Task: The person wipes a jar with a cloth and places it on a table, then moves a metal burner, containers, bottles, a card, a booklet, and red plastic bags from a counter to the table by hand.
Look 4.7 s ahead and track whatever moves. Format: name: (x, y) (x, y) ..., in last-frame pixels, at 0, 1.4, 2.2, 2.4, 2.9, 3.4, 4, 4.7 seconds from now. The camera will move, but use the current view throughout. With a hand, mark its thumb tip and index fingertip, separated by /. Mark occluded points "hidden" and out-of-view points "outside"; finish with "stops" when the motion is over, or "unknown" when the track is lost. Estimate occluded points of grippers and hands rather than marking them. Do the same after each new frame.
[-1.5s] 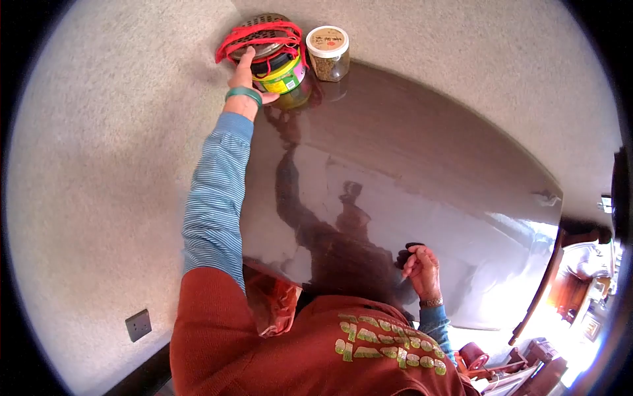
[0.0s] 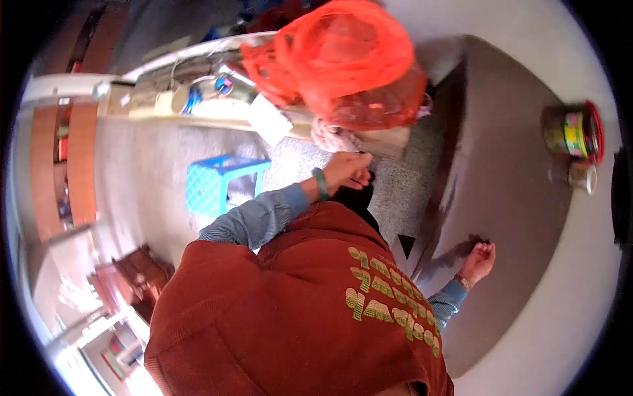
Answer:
black thermos with silver lid: (226, 87) (212, 71) (228, 131) (294, 172) (459, 252) (549, 185) (572, 164) (586, 127)
green water bottle with blue cap and orange strap: (203, 91) (191, 63) (253, 117) (377, 273) (435, 381) (518, 335) (535, 290) (582, 196)
left hand: (370, 160)/(364, 173) (236, 85)/(230, 70) (234, 133)/(235, 119) (293, 163)/(302, 143) (455, 230)/(469, 204) (543, 175)/(546, 153) (553, 152)/(556, 138) (573, 128)/(574, 109)
right hand: (494, 248)/(492, 242) (226, 86)/(238, 73) (247, 124)/(288, 109) (340, 200)/(405, 212) (440, 334)/(445, 350) (510, 293)/(509, 316) (507, 275)/(510, 285) (569, 186)/(577, 196)

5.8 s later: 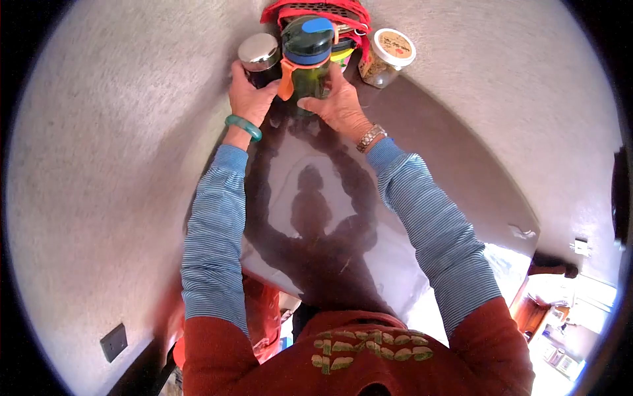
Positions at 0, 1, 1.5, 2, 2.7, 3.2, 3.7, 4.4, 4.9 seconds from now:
black thermos with silver lid: (261, 63) (249, 80) (251, 76) stops
green water bottle with blue cap and orange strap: (308, 64) (292, 68) stops
stainless steel thermos: outside outside outside outside (208, 381) (202, 371) outside outside (288, 253)
left hand: (283, 77)/(256, 63) (275, 96)/(241, 82) (303, 206)/(292, 203) (342, 351)/(339, 348) (254, 388)/(248, 391) (210, 364)/(201, 364) outside/(227, 395) outside (330, 276)/(281, 249)
right hand: (302, 101)/(321, 63) (306, 106)/(320, 74) (355, 214)/(355, 210) (336, 332)/(332, 330) (295, 368)/(296, 368) (296, 385)/(297, 383) (295, 385)/(296, 383) (436, 323)/(434, 321) (455, 283)/(452, 281)

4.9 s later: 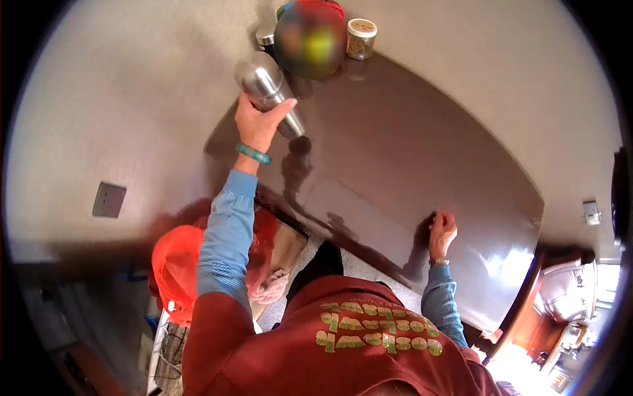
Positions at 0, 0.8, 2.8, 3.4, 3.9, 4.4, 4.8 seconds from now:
stainless steel thermos: (270, 95) (265, 64) (268, 74) stops
small open red plastic bag: (178, 265) (178, 265) (193, 327) (194, 359) (196, 334) stops
left hand: (290, 101)/(266, 86) (281, 58)/(256, 51) (189, 351)/(179, 350) (188, 373)/(184, 369) (208, 349)/(216, 347) (244, 328)/(249, 332) (248, 334)/(251, 333)
right hand: (439, 215)/(437, 216) (435, 213)/(435, 212) (191, 320)/(185, 315) (207, 283)/(204, 281) (198, 293)/(193, 286) (184, 324)/(171, 324) (180, 320)/(175, 322)

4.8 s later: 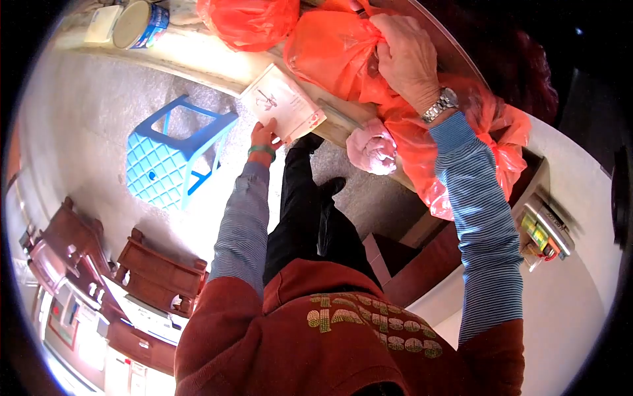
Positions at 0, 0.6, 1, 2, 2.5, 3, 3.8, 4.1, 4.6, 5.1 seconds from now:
tied full red plastic bag: (339, 54) (340, 59) (342, 74) (449, 222) (520, 320) (516, 350) (495, 321) (507, 308) (509, 298) (501, 295)
white paper booklet: (283, 103) (273, 102) (267, 91) (285, 91) (292, 86) (300, 80) stops
left hand: (274, 119)/(272, 118) (269, 118)/(266, 116) (272, 108)/(269, 103) (319, 118)/(321, 117) (322, 127)/(322, 131) (388, 229)/(384, 227) (496, 310)/(485, 296) (508, 297)/(496, 282) (508, 288)/(493, 277) (511, 276)/(513, 260)
right hand: (382, 39)/(376, 22) (380, 51)/(372, 36) (420, 80)/(412, 67) unknown

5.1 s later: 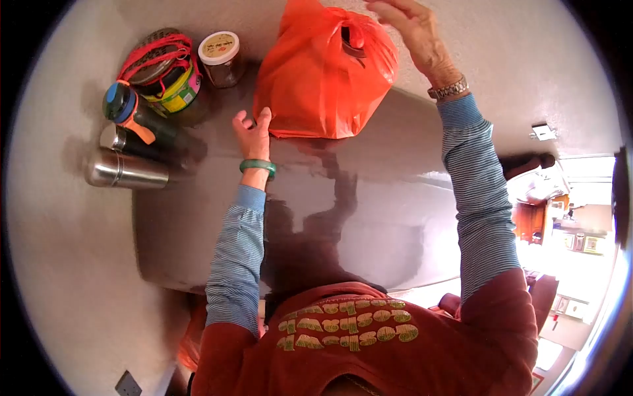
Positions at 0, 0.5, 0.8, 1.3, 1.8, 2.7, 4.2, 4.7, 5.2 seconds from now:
tied full red plastic bag: (324, 71) (329, 79) (338, 83) (332, 83) stops
pink picture card in frame: (267, 351) (267, 351) (267, 351) (267, 351) (267, 351) (264, 350) (255, 327) (154, 241) (140, 214)
left hand: (266, 109)/(246, 114) (282, 105)/(263, 104) (289, 101)/(271, 100) (271, 137)/(265, 131) (323, 322)/(322, 321) (272, 352)/(271, 349) (259, 350)/(262, 349) (148, 252)/(146, 256) (132, 219)/(128, 222)
right hand: (371, 14)/(362, 1) (377, 74)/(376, 60) (380, 86)/(379, 67) (377, 156)/(371, 158) (329, 241)/(324, 242) (269, 359)/(261, 359) (331, 265)/(328, 261) (341, 232)/(338, 231) (339, 228)/(336, 227)

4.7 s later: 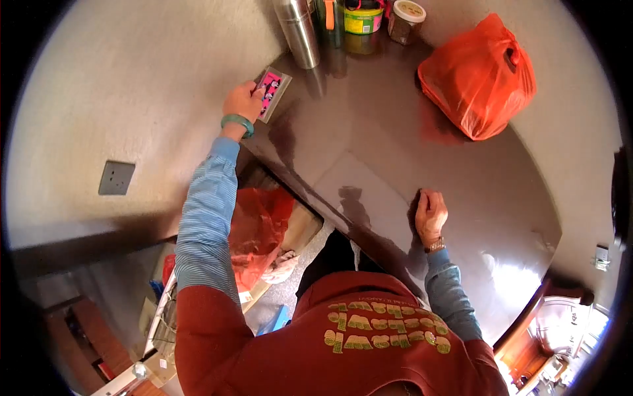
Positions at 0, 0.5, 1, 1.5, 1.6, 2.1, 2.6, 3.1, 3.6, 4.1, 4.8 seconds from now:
pink picture card in frame: (270, 94) (268, 73) (268, 76) hidden hidden hidden hidden hidden hidden hidden hidden
white paper booklet: (230, 292) (230, 292) (230, 292) (230, 292) (230, 292) (230, 292) (230, 292) (230, 292) (229, 294) (245, 317) (306, 334)
left hand: (263, 90)/(256, 95) (264, 69)/(257, 70) (260, 82)/(255, 79) (272, 110)/(267, 108) (292, 173)/(292, 175) (305, 314)/(307, 315) (251, 303)/(254, 303) (243, 296)/(246, 298) (242, 301)/(245, 302) (246, 319)/(252, 312) (310, 337)/(303, 325)
right hand: (426, 194)/(424, 193) (426, 192)/(425, 189) (428, 192)/(427, 188) (425, 195)/(423, 190) (424, 196)/(421, 191) (425, 189)/(422, 185) (401, 225)/(401, 217) (260, 305)/(259, 302) (236, 285)/(236, 278) (252, 317)/(256, 319) (317, 348)/(333, 312)

